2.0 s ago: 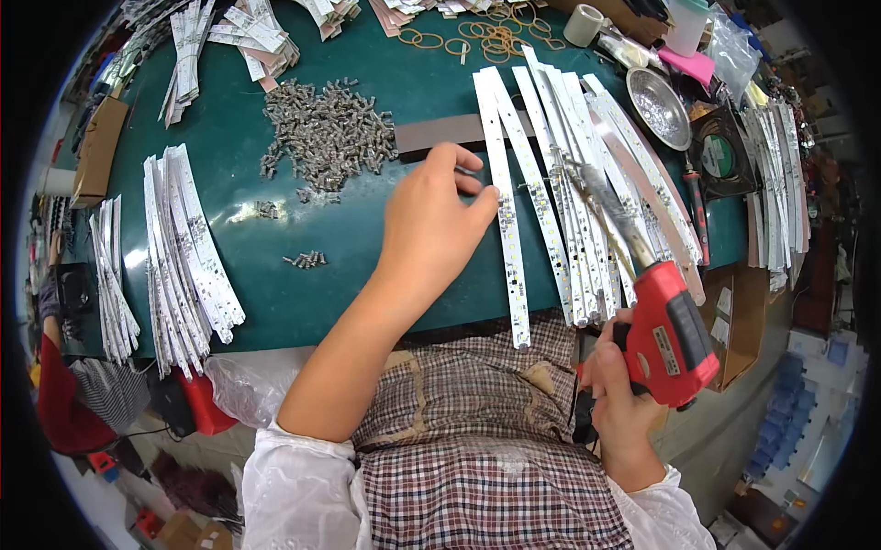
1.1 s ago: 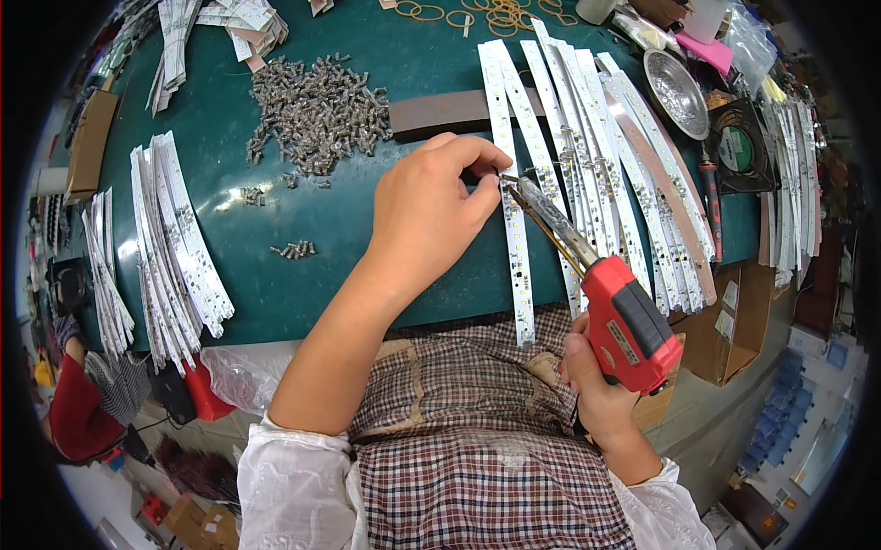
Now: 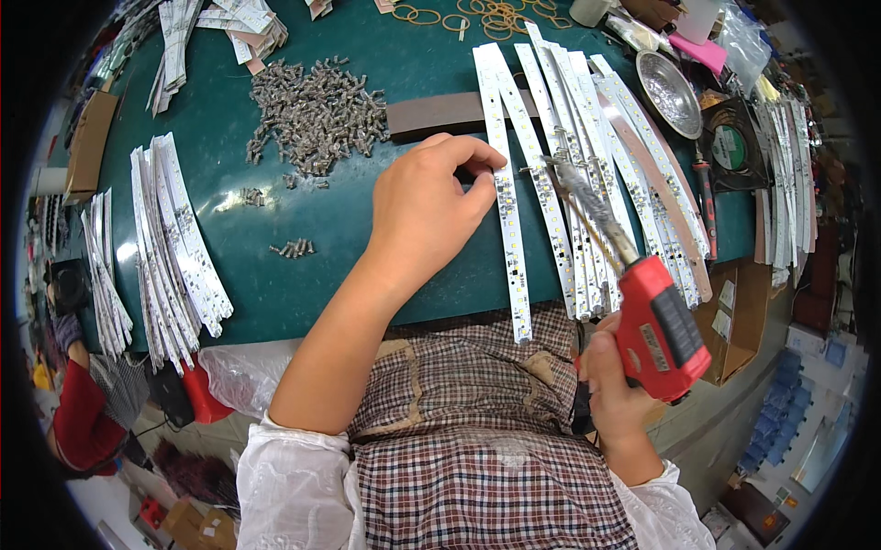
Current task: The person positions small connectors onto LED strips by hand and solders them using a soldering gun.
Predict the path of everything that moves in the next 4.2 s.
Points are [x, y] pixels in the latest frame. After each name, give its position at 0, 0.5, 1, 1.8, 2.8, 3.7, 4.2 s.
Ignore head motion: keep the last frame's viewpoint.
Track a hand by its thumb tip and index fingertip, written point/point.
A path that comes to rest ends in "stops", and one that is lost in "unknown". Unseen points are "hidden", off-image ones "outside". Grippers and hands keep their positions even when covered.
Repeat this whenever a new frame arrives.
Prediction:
red soldering gun: [646, 283] [694, 187] [689, 157] [782, 298] [649, 229] [641, 238] [627, 297]
white LED strip: hidden [633, 146] [635, 153] [713, 270] [537, 235] [517, 234] [477, 201]
small metal connector: hidden hidden hidden [407, 205] [521, 249] [506, 238] [468, 189]
left hand: [483, 181]/[492, 162] [493, 207]/[493, 167] [432, 192]/[424, 178] [405, 198]/[397, 189] [512, 249]/[510, 224] [503, 225]/[502, 213] [447, 183]/[437, 161]
right hand: [591, 336]/[599, 328] [668, 233]/[706, 207] [678, 206]/[700, 177] [682, 332]/[736, 300] [546, 310]/[589, 256] [542, 305]/[585, 263] [569, 360]/[586, 315]

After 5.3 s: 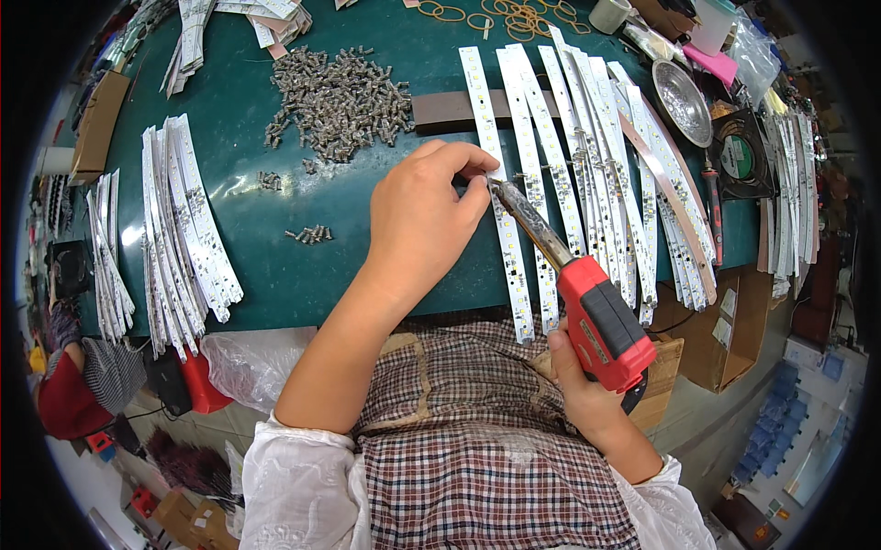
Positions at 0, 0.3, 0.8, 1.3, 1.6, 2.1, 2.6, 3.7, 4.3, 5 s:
red soldering gun: [584, 285] [589, 291] [617, 293] [743, 254] [691, 168] [742, 190] [834, 388] [801, 335] [745, 258] [681, 229]
white LED strip: hidden hidden hidden [669, 186] [669, 186] [717, 170] [804, 323] [753, 296] [625, 248] [556, 233]
small metal connector: hidden hidden hidden hidden hidden hidden hidden hidden [451, 180] [542, 260]
left hand: [477, 181]/[485, 164] [480, 181]/[488, 165] [479, 182]/[487, 166] [477, 183]/[484, 165] [474, 193]/[481, 172] [506, 253]/[507, 227] [277, 164]/[270, 160] [306, 143]/[298, 146] [425, 176]/[433, 154] [527, 255]/[524, 227]
right hand: [548, 340]/[560, 320] [548, 342]/[563, 321] [569, 346]/[574, 336] [700, 283]/[721, 272] [685, 218]/[711, 195] [727, 221]/[752, 207] [827, 335]/[830, 328] [718, 341]/[766, 307] [622, 313]/[683, 264] [574, 290]/[618, 244]

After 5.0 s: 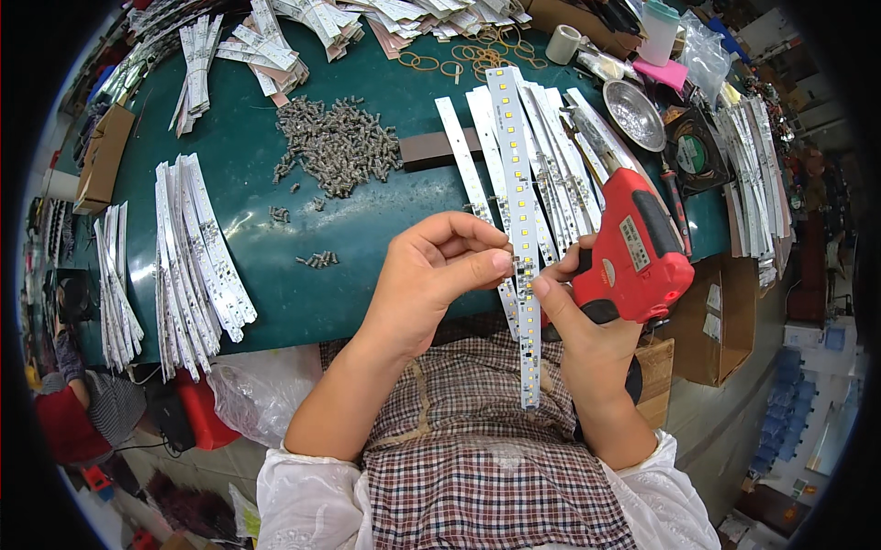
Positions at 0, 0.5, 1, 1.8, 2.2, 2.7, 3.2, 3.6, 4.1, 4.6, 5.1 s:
red soldering gun: [629, 217] [629, 220] [630, 227] [617, 272] [555, 286] [545, 283] [541, 283] [714, 270] [636, 177] [683, 172] [813, 274]
white LED strip: [523, 236] [525, 241] [517, 240] [446, 223] [447, 224] [447, 222] [446, 223] [443, 221] [458, 219] stops
white LED strip: hidden hidden hidden hidden hidden hidden hidden hidden hidden [640, 181] [761, 269]
small metal connector: [515, 260] [516, 265] [513, 265] [439, 215] [440, 214] [441, 213] [440, 215] hidden hidden hidden hidden
left hand: [502, 256]/[497, 236] [507, 261]/[502, 238] [508, 256]/[505, 235] [428, 215]/[421, 203] [425, 216]/[429, 200] [426, 214]/[431, 198] [426, 216]/[430, 199] [422, 214]/[427, 198] [452, 233]/[446, 193] [438, 226]/[428, 202] [274, 181]/[270, 180]
right hand: [545, 282]/[578, 241] [545, 282]/[580, 245] [537, 286]/[572, 246] [563, 339]/[579, 295] [529, 344]/[535, 326] [520, 338]/[523, 325] [519, 341]/[523, 328] [660, 304]/[670, 290] [627, 227]/[655, 197] [653, 213]/[677, 190] [769, 269]/[784, 257]

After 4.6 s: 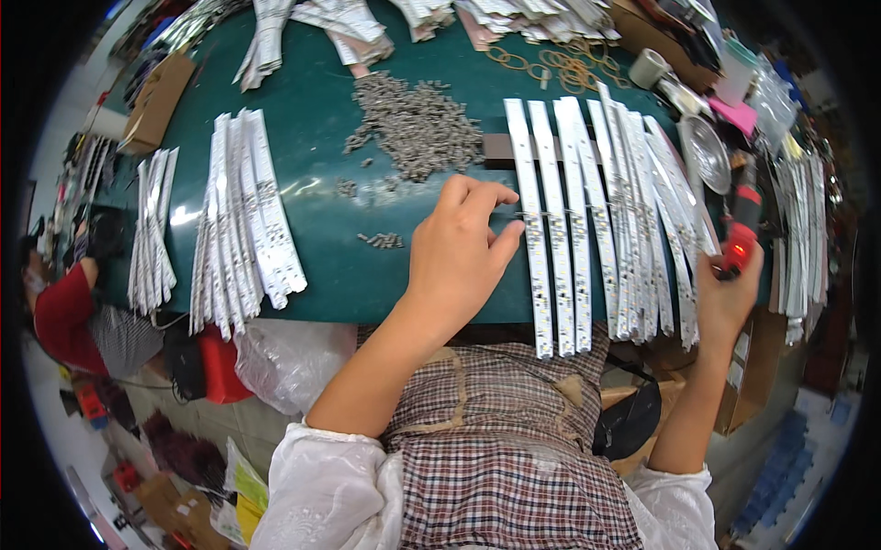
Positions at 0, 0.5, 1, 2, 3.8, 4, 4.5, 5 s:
red soldering gun: [743, 220] [838, 346] [817, 348] [692, 227] [655, 322] [618, 315] [588, 296] [584, 296]
white LED strip: [702, 220] [794, 330] [785, 321] [589, 237] [504, 230] stops
small metal connector: hidden hidden hidden [573, 262] [499, 216] stops
left hand: [511, 228]/[505, 203] [346, 151]/[340, 149] [353, 147]/[346, 144] [565, 261]/[561, 244] [487, 212]/[480, 191] [485, 211]/[490, 198] stops
right hand: [708, 254]/[735, 236] [802, 331]/[817, 322] [769, 356]/[794, 336] [603, 284]/[637, 244] [595, 375]/[614, 336] [571, 368]/[581, 357] [555, 351]/[565, 342] [555, 347]/[567, 341]

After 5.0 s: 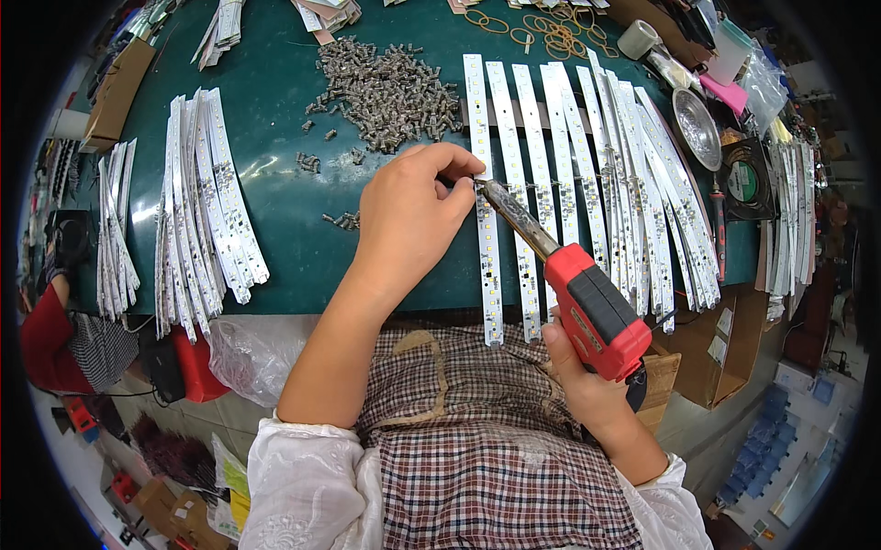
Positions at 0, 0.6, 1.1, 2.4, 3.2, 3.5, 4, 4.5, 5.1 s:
red soldering gun: [574, 275] [754, 308] [686, 196] [821, 349] [775, 300] [720, 241] [676, 228] [674, 226] [673, 240]
white LED strip: [486, 201] [479, 200] [480, 197] [519, 198] stops
white LED strip: hidden hidden hidden [783, 331] [713, 263] [620, 209] [569, 204] [573, 209] [562, 215]
small metal connector: hidden hidden hidden hidden [327, 97] [539, 192] [567, 225] [570, 225] [565, 231]
left hand: [464, 187]/[469, 175] [460, 182]/[466, 168] [478, 203]/[476, 157] [345, 121]/[336, 121] [322, 106]/[313, 108] [511, 189]/[517, 166] [554, 216]/[557, 206] [559, 219]/[561, 206] [559, 222]/[554, 211]
right hand: [544, 331]/[556, 324] [699, 336]/[710, 325] [673, 244]/[702, 221] [791, 335]/[804, 325] [689, 332]/[732, 298] [620, 298]/[665, 258] [578, 291]/[617, 248] [578, 290]/[617, 247] [568, 295]/[610, 250]

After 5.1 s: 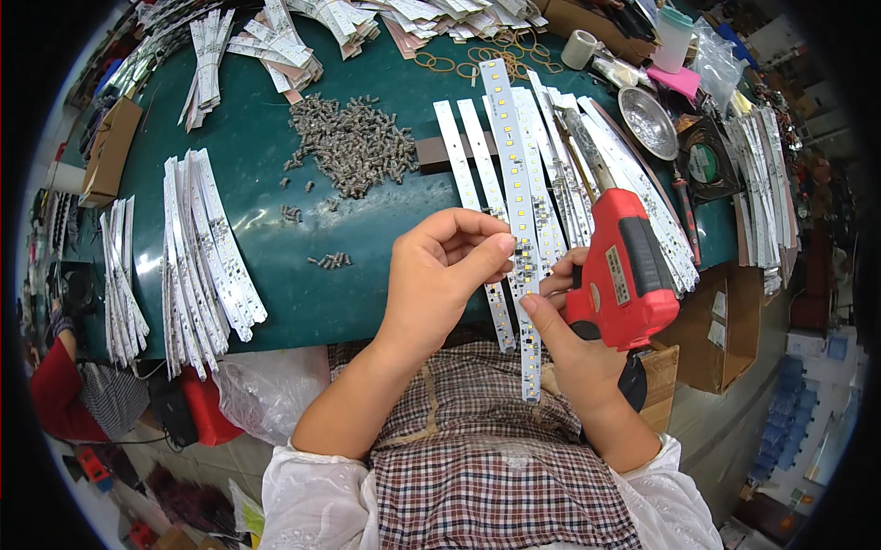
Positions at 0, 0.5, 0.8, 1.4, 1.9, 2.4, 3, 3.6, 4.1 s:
red soldering gun: [621, 234] [655, 268] [635, 291] [553, 284] [542, 283] [670, 296] [643, 187] [771, 246] [782, 281]
white LED strip: [497, 209] [497, 209] [497, 209] [497, 209] [497, 209] [497, 209] [497, 209] [497, 209] [509, 222]
white LED strip: [522, 231] [452, 218] [455, 226] [456, 227] [457, 227] [456, 225] [441, 225] [442, 230] [449, 228]
white LED strip: hidden hidden hidden hidden hidden hidden hidden [720, 232] [730, 257]
small metal connector: [515, 245] [442, 213] [445, 214] [442, 214] [441, 214] hidden hidden hidden hidden
left hand: [507, 238]/[504, 228] [438, 204]/[440, 204] [435, 213]/[429, 207] [428, 216]/[433, 197] [427, 217]/[434, 199] [428, 214]/[433, 195] [423, 212]/[428, 190] [473, 95]/[422, 91] [489, 102]/[448, 106]
right hand: [528, 301]/[562, 254] [566, 327]/[594, 281] [581, 354]/[600, 307] [523, 343]/[529, 332] [516, 341]/[525, 331] [623, 334]/[633, 322] [644, 234]/[665, 209] [713, 268]/[742, 254] [723, 294]/[748, 283]

